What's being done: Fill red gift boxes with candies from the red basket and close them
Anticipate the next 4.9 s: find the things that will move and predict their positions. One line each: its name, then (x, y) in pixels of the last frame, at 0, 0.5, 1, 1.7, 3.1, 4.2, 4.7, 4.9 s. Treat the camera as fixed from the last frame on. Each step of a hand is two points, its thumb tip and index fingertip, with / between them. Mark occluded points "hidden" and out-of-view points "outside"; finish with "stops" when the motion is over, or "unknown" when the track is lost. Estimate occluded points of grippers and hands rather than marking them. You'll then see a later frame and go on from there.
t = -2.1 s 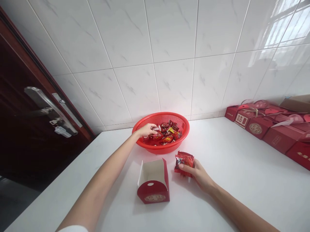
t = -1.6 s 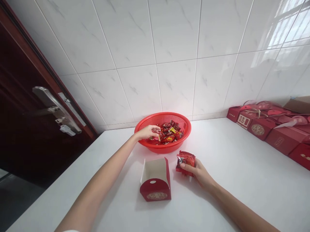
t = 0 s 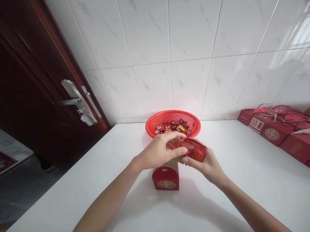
red gift box: (166, 176) (166, 176) (166, 176) (167, 172) (167, 170) (168, 169) stops
bunch of red candy packets: (188, 150) (169, 149) (179, 144) (171, 144) hidden hidden hidden hidden
left hand: (187, 149)/(185, 138) (164, 151)/(164, 150) (164, 160)/(165, 165) (164, 177)/(168, 161) (156, 177)/(169, 142) (159, 158)/(171, 150) (160, 162)/(161, 158) (160, 161)/(159, 163)
right hand: (181, 157)/(180, 148) (163, 162)/(159, 146) (173, 155)/(167, 140) (167, 140)/(171, 138) (172, 156)/(164, 155) (173, 171)/(176, 175) (174, 165)/(178, 166) (175, 164)/(181, 163)

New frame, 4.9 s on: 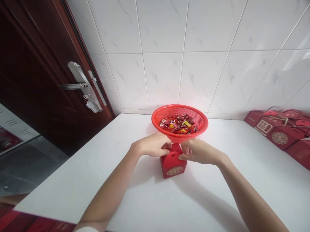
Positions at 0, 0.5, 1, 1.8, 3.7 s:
red gift box: (173, 162) (173, 162) (173, 162) (170, 167) (288, 155)
left hand: (166, 153)/(165, 155) (170, 158)/(168, 155) (171, 159)/(169, 153) (171, 160)/(169, 152) unknown
right hand: (181, 157)/(188, 157) (180, 158)/(188, 158) (180, 158)/(187, 157) (176, 160)/(178, 149) unknown

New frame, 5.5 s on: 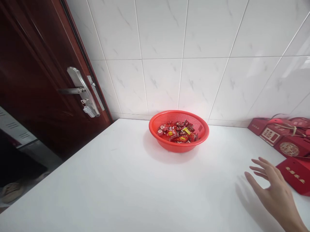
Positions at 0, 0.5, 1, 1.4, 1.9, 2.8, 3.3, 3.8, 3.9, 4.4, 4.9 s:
red gift box with cord handles: hidden hidden (115, 161) (179, 168) (174, 166) (169, 169) (172, 171) (169, 172) (169, 172) (167, 163) (168, 167)
right hand: (246, 170)/(249, 162) (247, 171)/(250, 161) (242, 171)/(243, 162) (207, 166)/(204, 156) (176, 166)/(175, 173) (174, 175)/(172, 177) (174, 179)/(171, 170) (180, 183)/(171, 167) (179, 183)/(168, 164) (180, 178)/(169, 149) (178, 179)/(173, 146)

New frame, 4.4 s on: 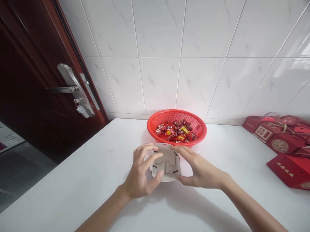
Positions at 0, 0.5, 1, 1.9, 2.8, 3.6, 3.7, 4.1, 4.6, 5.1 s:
red gift box with cord handles: (166, 164) (167, 168) (168, 173) stops
bunch of red and white wrapped candies: hidden hidden hidden hidden hidden hidden hidden hidden (180, 128) (182, 120)
left hand: (159, 170)/(163, 158) (161, 164)/(161, 148) (166, 175)/(164, 153) (166, 171)/(165, 152) (169, 129)/(170, 129) (177, 134)/(183, 127) (175, 134)/(182, 127) (177, 130)/(181, 127) (180, 127)/(183, 119) (180, 123)/(180, 116)
right hand: (180, 178)/(168, 149) (178, 179)/(172, 146) (181, 187)/(169, 149) (182, 184)/(171, 151) (190, 141)/(196, 151) (179, 158)/(184, 164) (179, 158)/(184, 163) (180, 157)/(185, 163) (189, 145)/(187, 154) (181, 123)/(185, 124)

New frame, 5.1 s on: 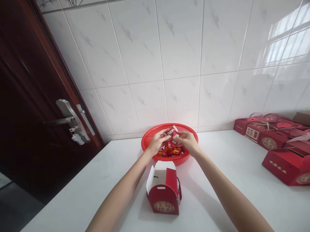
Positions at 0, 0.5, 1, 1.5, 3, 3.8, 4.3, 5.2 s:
bunch of red and white wrapped candies: (172, 133) (172, 134) (173, 136) (171, 134) (174, 135) (179, 132) stops
left hand: (171, 136)/(171, 129) (168, 136)/(169, 131) (172, 140)/(170, 132) (169, 137)/(167, 130) (172, 135)/(171, 136) (165, 134)/(164, 135) (167, 139)/(165, 140) (167, 137)/(163, 138)
right hand: (171, 137)/(176, 136) (175, 130)/(177, 132) (175, 130)/(178, 131) (173, 131)/(175, 132) (174, 132)/(175, 133) (179, 128)/(183, 131) stops

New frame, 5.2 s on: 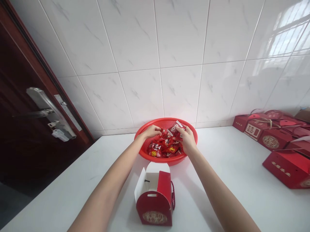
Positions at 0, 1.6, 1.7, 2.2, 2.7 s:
bunch of red and white wrapped candies: (176, 130) (170, 133) (169, 133) (166, 138) (149, 169)
left hand: (163, 134)/(158, 136) (163, 133)/(166, 127) (164, 132)/(165, 128) (156, 151)/(152, 156) (148, 205)/(137, 192)
right hand: (175, 126)/(179, 128) (167, 133)/(169, 126) (164, 134)/(166, 125) (159, 140)/(161, 130) (146, 180)/(143, 171)

